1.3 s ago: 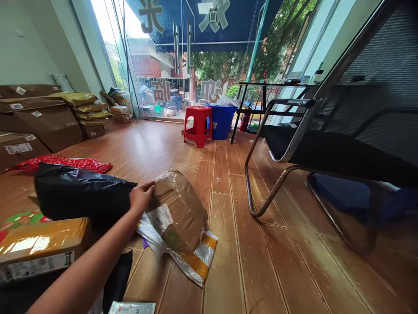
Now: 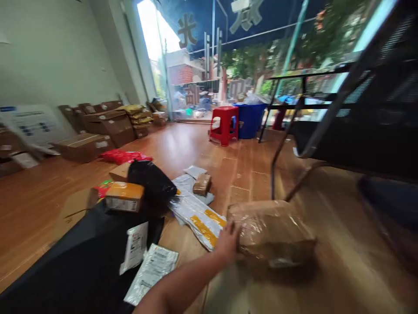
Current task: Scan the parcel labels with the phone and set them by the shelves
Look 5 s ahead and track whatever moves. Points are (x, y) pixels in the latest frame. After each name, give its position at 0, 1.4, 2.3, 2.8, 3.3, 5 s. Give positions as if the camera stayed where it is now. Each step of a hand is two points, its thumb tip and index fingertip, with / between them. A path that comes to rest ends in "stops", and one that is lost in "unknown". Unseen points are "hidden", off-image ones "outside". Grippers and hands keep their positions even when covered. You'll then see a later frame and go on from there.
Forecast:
tape-wrapped brown parcel: (271, 232) (275, 242) stops
left hand: (240, 265)/(237, 225) outside unknown

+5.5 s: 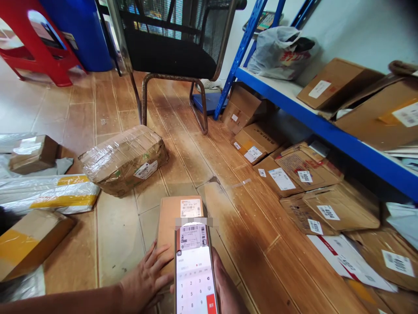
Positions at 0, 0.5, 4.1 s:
tape-wrapped brown parcel: (124, 160) (124, 160) (129, 168)
smartphone: (195, 269) (194, 271) (167, 156)
left hand: (169, 296)/(177, 272) (169, 298)/(178, 271) (91, 170)/(102, 170)
right hand: (215, 257)/(195, 242) (213, 258)/(195, 242) (161, 152)/(159, 155)

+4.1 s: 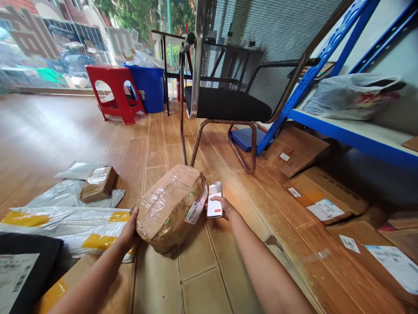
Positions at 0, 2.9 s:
tape-wrapped brown parcel: (172, 208) outside
left hand: (141, 208)/(149, 208) outside

